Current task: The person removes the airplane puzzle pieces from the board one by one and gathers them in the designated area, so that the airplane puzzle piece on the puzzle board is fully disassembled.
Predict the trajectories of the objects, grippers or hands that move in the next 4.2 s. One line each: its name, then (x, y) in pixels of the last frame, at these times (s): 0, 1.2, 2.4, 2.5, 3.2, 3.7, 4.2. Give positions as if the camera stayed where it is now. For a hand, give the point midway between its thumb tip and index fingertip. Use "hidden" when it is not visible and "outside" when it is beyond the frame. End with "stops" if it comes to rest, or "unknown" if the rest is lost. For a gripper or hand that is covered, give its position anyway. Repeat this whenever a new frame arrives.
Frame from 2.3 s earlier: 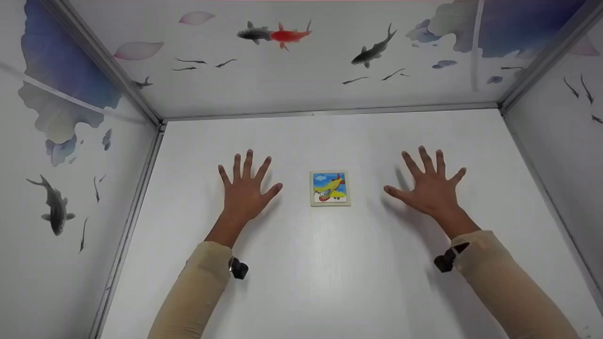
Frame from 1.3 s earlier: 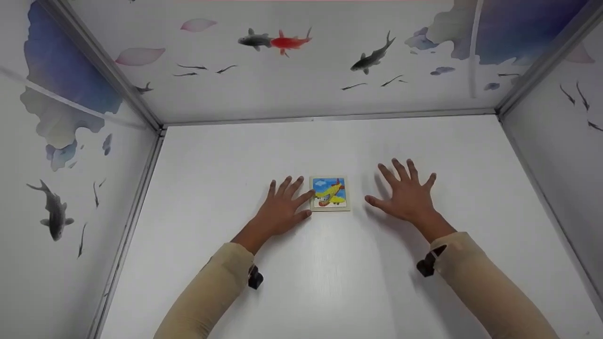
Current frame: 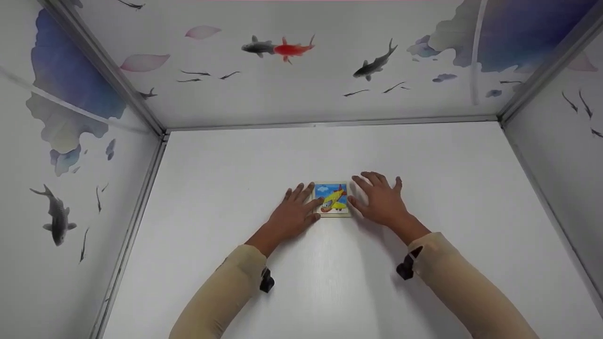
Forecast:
right hand: (355, 188) (326, 191) stops

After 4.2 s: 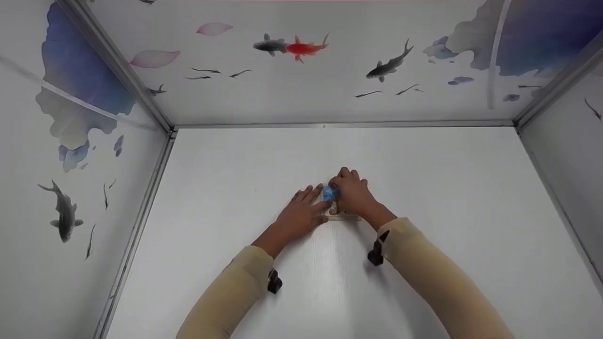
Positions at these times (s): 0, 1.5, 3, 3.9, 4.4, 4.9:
blue puzzle piece with cloud: (328, 192) (326, 193) (369, 191) (381, 193) stops
right hand: (335, 197) (332, 192) (378, 194) (390, 195) stops

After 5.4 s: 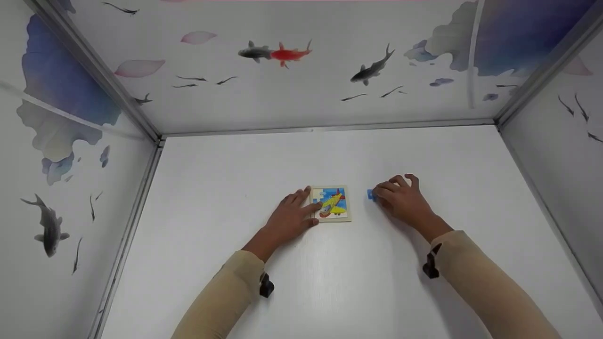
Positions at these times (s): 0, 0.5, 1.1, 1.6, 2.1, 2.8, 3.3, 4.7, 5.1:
right hand: (381, 196) (368, 194) (340, 194) (331, 195) stops

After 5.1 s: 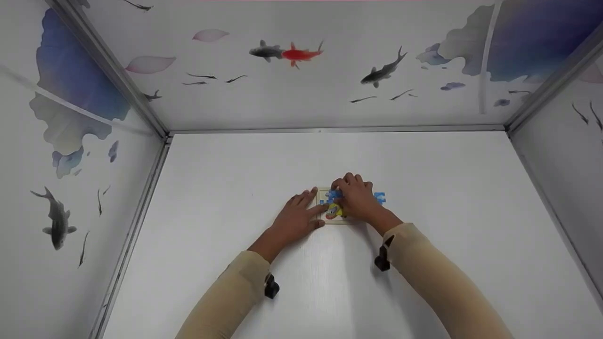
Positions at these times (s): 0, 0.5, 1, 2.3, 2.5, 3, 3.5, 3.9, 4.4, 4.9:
blue sky puzzle piece: (334, 195) (335, 196) (336, 194) (359, 195) (365, 196) (383, 194) (395, 196) stops
right hand: (337, 195) (338, 196) (340, 194) (365, 198) (371, 197) (386, 196) (399, 198) (399, 200) (399, 200) (394, 198)

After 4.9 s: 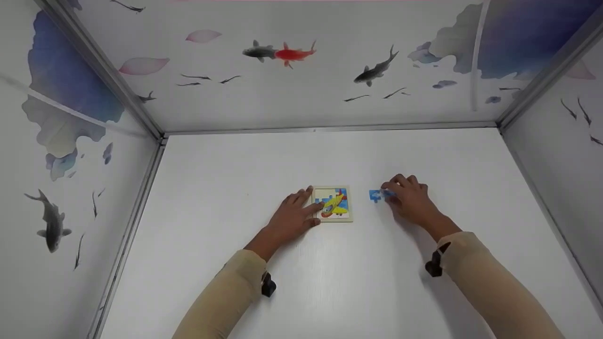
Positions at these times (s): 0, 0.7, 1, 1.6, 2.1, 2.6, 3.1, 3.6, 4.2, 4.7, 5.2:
puzzle piece with airplane tail: (341, 193) (341, 193) (341, 193) (341, 193) (341, 193) (341, 193) (339, 194) (346, 194) (363, 193) (385, 194) (402, 194)
right hand: (388, 195) (355, 193) (346, 195) (344, 195) (343, 195) (342, 195) (341, 196) (348, 196) (365, 197) (386, 197) (404, 198)

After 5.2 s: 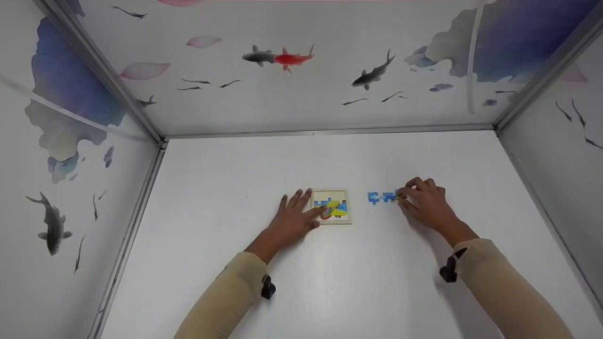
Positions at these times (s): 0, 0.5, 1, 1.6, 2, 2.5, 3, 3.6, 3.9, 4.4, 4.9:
right hand: (402, 200) (405, 200) (406, 199) (405, 199) (398, 199) (371, 200) (346, 205) (327, 207) (323, 207) stops

